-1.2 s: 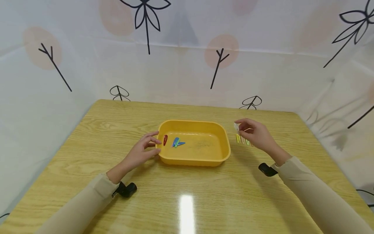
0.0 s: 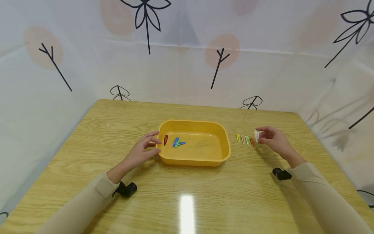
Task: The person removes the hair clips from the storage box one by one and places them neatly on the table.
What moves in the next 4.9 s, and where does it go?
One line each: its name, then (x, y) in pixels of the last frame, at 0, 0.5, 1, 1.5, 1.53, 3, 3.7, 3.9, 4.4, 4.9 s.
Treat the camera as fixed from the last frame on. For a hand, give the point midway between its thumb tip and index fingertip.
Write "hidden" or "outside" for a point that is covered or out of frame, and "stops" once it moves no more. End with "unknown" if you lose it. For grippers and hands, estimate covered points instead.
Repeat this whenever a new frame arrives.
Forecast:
right hand: (263, 135) (266, 140) (264, 140) (263, 142) (263, 142) (251, 120) (233, 117) (229, 117) (215, 119) (203, 121)

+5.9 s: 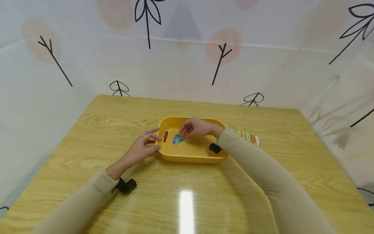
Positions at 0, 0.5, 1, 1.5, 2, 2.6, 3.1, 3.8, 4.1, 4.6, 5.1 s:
blue hair clip: (181, 140) (182, 142) (181, 142) (182, 143) (183, 135) (189, 122) (204, 117) (226, 120) (234, 122) (246, 125) (254, 128)
right hand: (188, 137) (187, 138) (187, 141) (188, 142) (188, 134) (195, 123) (210, 118) (232, 120) (240, 122) (251, 125) (260, 128)

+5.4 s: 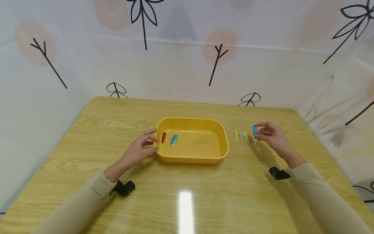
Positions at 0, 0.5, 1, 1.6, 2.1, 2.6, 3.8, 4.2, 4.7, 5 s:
blue hair clip: (255, 131) (260, 135) (259, 139) stops
right hand: (262, 130) (267, 135) (266, 139) (265, 140) (268, 135) (265, 123) (239, 114) (227, 114) (212, 117) (203, 119)

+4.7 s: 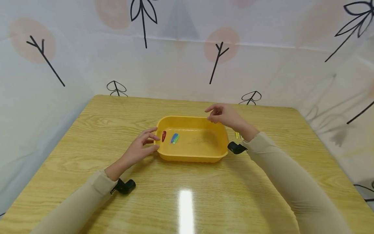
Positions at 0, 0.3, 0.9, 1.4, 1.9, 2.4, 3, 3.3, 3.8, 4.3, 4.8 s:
green hair clip: (176, 140) (176, 140) (176, 140) (176, 140) (173, 140) (171, 136) (177, 136) (177, 130) (178, 122) (187, 116) (201, 114)
right hand: (212, 116) (203, 118) (191, 126) (186, 136) (179, 136) (177, 137) (182, 136) (182, 130) (183, 123) (192, 116) (206, 115)

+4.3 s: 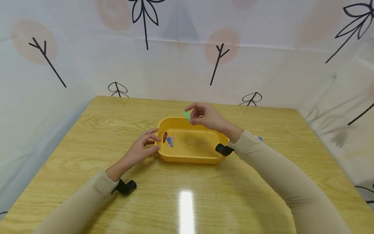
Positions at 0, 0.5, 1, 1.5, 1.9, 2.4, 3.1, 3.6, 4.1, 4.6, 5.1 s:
green hair clip: (188, 116) (202, 115) (215, 115) (231, 116) (246, 119) (258, 124) (269, 135) (268, 142) stops
right hand: (192, 117) (207, 116) (220, 116) (236, 117) (251, 120) (263, 125) (276, 134) (275, 140) (273, 141) (273, 140) (277, 132)

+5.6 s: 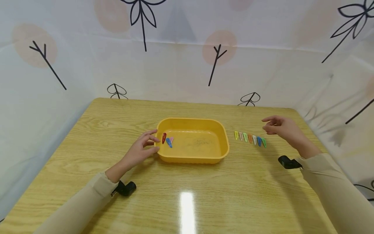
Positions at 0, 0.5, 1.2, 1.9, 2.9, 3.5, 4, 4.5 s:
right hand: (269, 124) (263, 120) (249, 116) (229, 114) (196, 119) (183, 128) (177, 138) (174, 142)

